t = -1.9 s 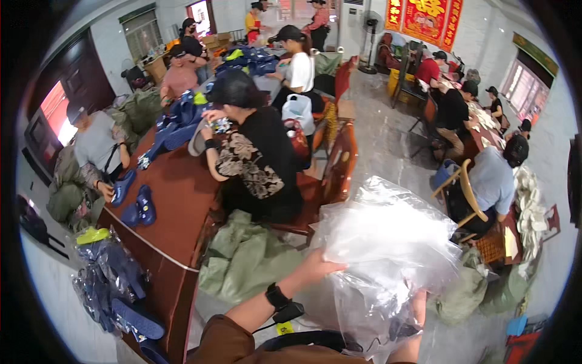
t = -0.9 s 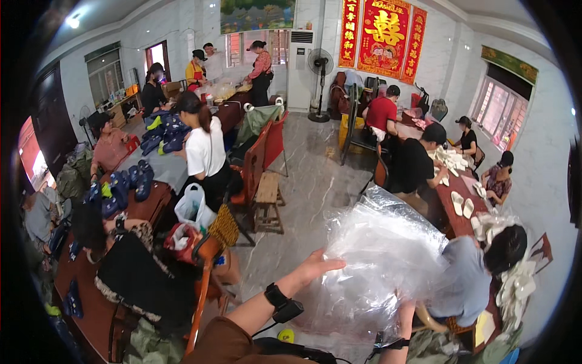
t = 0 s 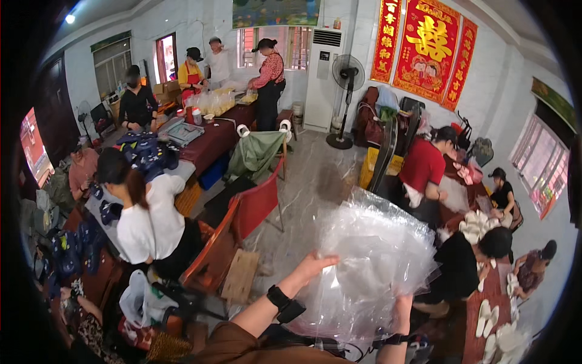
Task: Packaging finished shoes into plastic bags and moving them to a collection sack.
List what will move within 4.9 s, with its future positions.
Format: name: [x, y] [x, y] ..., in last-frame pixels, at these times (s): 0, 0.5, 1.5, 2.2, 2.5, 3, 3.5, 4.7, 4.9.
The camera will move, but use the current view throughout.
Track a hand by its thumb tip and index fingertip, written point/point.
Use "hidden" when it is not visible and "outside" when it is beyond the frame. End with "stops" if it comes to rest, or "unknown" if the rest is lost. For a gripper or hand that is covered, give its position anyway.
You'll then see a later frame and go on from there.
stack of clear plastic bags: [368, 266] [365, 181] [275, 115] [219, 135] [205, 143] [200, 157] [197, 153] [201, 159] [205, 157]
left hand: [339, 260]/[337, 252] [346, 168]/[346, 172] [264, 115]/[261, 118] [212, 133]/[205, 140] [198, 136]/[191, 143] [189, 154]/[177, 159] [215, 133]/[203, 138] [217, 146]/[211, 148] [220, 144]/[213, 145]
right hand: [396, 287]/[401, 278] [390, 194]/[392, 192] [291, 109]/[289, 107] [230, 123]/[228, 125] [219, 135]/[216, 136] [212, 147]/[211, 149] [211, 147]/[209, 146] [204, 135]/[207, 138] [204, 132]/[206, 134]

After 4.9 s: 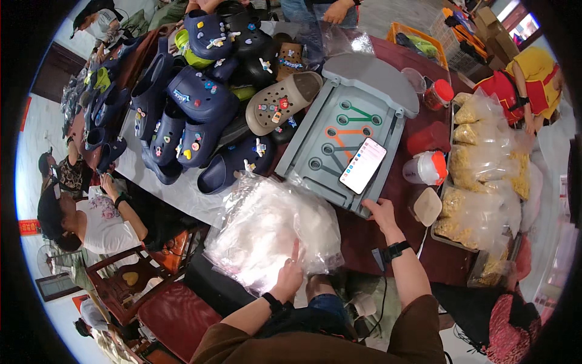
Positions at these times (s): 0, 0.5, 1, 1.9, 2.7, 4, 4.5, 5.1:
stack of clear plastic bags: [273, 232] [289, 227] [298, 222] [309, 234] [314, 233] stops
left hand: [299, 270]/[304, 249] [328, 248]/[332, 228] [362, 223]/[357, 208] [345, 263]/[343, 230] [276, 248]/[286, 222] [261, 246]/[284, 225] [265, 246]/[289, 225] [233, 253]/[242, 238]
right hand: [364, 202]/[366, 205] [375, 193]/[375, 199] [371, 194]/[371, 197] [362, 204]/[367, 204] [359, 243]/[364, 236] [269, 274]/[279, 272] [295, 257]/[304, 249] [292, 260]/[303, 247]

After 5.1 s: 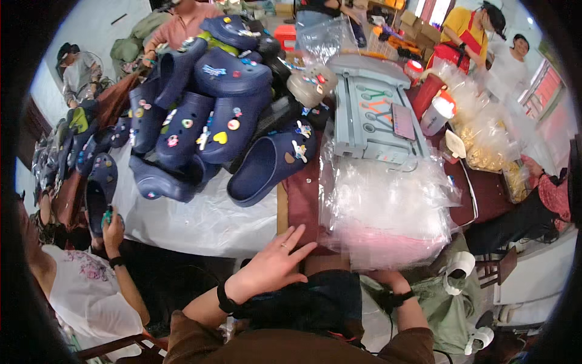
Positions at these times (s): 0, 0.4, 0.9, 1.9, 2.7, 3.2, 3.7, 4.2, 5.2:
clear plastic bag: hidden hidden [390, 202] [276, 206] [227, 215] [189, 217] [230, 227] [240, 197] [259, 180]
navy clog with white figure charms: [271, 164] [271, 164] [271, 164] [271, 164] [271, 164] [271, 164] [300, 166] [388, 215] [352, 250]
left hand: [305, 278]/[316, 242] [292, 288]/[296, 258] [347, 250]/[369, 221] [302, 269]/[200, 218] [252, 258]/[229, 219] [178, 265]/[180, 246] [201, 264]/[217, 247] [239, 222]/[263, 190] [301, 240]/[276, 199]
right hand: [360, 275]/[364, 256] [395, 238]/[398, 218] [416, 177]/[414, 174] [388, 240]/[382, 220] [310, 244]/[306, 231] [265, 206]/[258, 185] [283, 229]/[306, 210] [436, 296]/[420, 262] [397, 292]/[370, 279]

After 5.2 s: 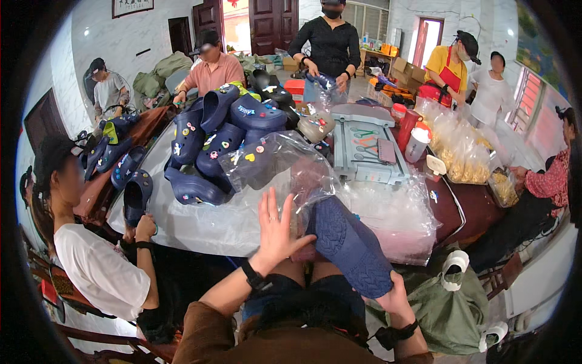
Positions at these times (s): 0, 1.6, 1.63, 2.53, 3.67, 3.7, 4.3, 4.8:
clear plastic bag: [280, 182] [304, 208] [303, 211] [291, 208] [299, 198] [299, 198] [303, 197] [295, 211]
navy clog with white figure charms: [350, 244] [315, 215] [314, 215] [303, 205] [314, 190] [314, 190] [316, 187] [317, 212]
navy clog with yellow heart charm: [257, 150] [257, 150] [257, 150] [257, 150] [253, 150] [254, 150] [256, 150] [264, 187]
left hand: [308, 232]/[292, 194] [281, 241]/[260, 216] [282, 244]/[264, 218] [273, 251]/[284, 225] [249, 160]/[231, 162] [249, 158]/[231, 160] [233, 156]/[215, 163] [204, 206]/[200, 191]
right hand: [391, 269]/[367, 264] [322, 248]/[320, 238] [318, 249]/[318, 239] [313, 227]/[312, 223] [321, 213]/[323, 215] [321, 213]/[323, 215] [317, 210]/[320, 212] [326, 215]/[328, 213]

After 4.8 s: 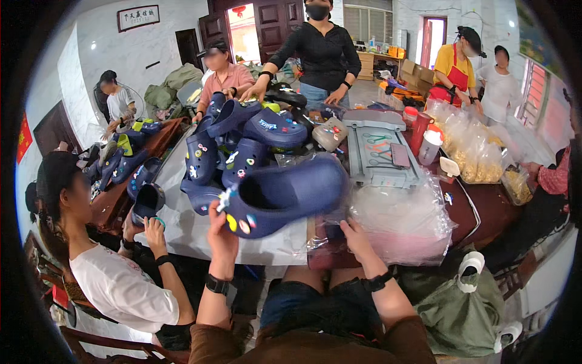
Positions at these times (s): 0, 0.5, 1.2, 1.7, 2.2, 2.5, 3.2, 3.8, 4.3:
clear plastic bag: [314, 218] [317, 195] [314, 198] [300, 210] [308, 203] [311, 200] [301, 201] [313, 209] [311, 199]
navy clog with white figure charms: [335, 218] [332, 196] [332, 196] [313, 203] [326, 193] [330, 181] [307, 182] [328, 195] [335, 196]
navy clog with yellow heart charm: [284, 196] [346, 269] [325, 214] [289, 218] [294, 205] [299, 199] [289, 203] [304, 210] [314, 203]
left hand: [224, 215]/[220, 200] [296, 244]/[288, 222] [299, 238]/[306, 226] [286, 254]/[294, 249] [277, 252]/[281, 249] [296, 266]/[271, 238] [302, 261]/[285, 231] [313, 268]/[293, 232] [314, 274]/[301, 241]
right hand: [344, 221]/[346, 220] [389, 290]/[376, 263] [347, 256]/[348, 232] [309, 266]/[317, 231] [305, 260]/[311, 241] [329, 251]/[335, 219] [341, 244]/[334, 218] [329, 245]/[331, 221] [304, 258]/[334, 212]

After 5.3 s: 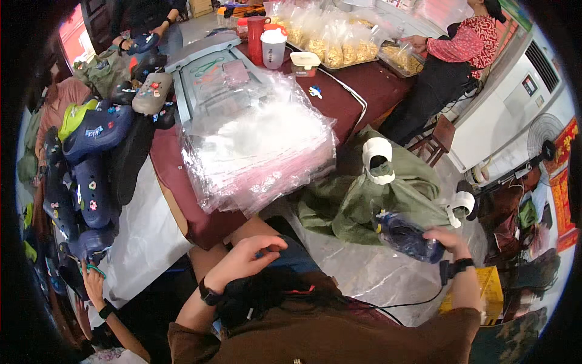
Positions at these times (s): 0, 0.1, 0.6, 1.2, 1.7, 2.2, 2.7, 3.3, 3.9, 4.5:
clear plastic bag: [407, 237] [400, 239] [379, 270] hidden hidden hidden hidden hidden hidden hidden
navy clog with white figure charms: [411, 231] [404, 234] [382, 263] hidden hidden hidden hidden hidden hidden hidden
navy clog with yellow heart charm: [403, 242] [396, 245] [376, 278] hidden hidden hidden hidden hidden hidden hidden
green woven sack: [377, 200] [377, 200] [377, 200] [390, 209] [394, 220] [398, 220] [373, 254] stops
clear plastic bag: hidden hidden hidden hidden hidden hidden hidden hidden [257, 141] [221, 133]
left hand: [277, 255]/[285, 244] [288, 251]/[295, 239] [356, 251]/[336, 234] [343, 224]/[347, 221] [354, 235]/[353, 236] [357, 225]/[353, 228] [326, 230]/[325, 218] [218, 195]/[188, 162] [256, 200]/[243, 163] [249, 223]/[212, 177]
right hand: [426, 235]/[422, 231] [412, 236]/[408, 237] [391, 252]/[388, 258] [366, 227]/[366, 232] [417, 270]/[420, 266] [433, 252]/[436, 248] [326, 213]/[320, 195] [252, 85]/[246, 61] [256, 128]/[260, 129] [233, 204]/[222, 195]

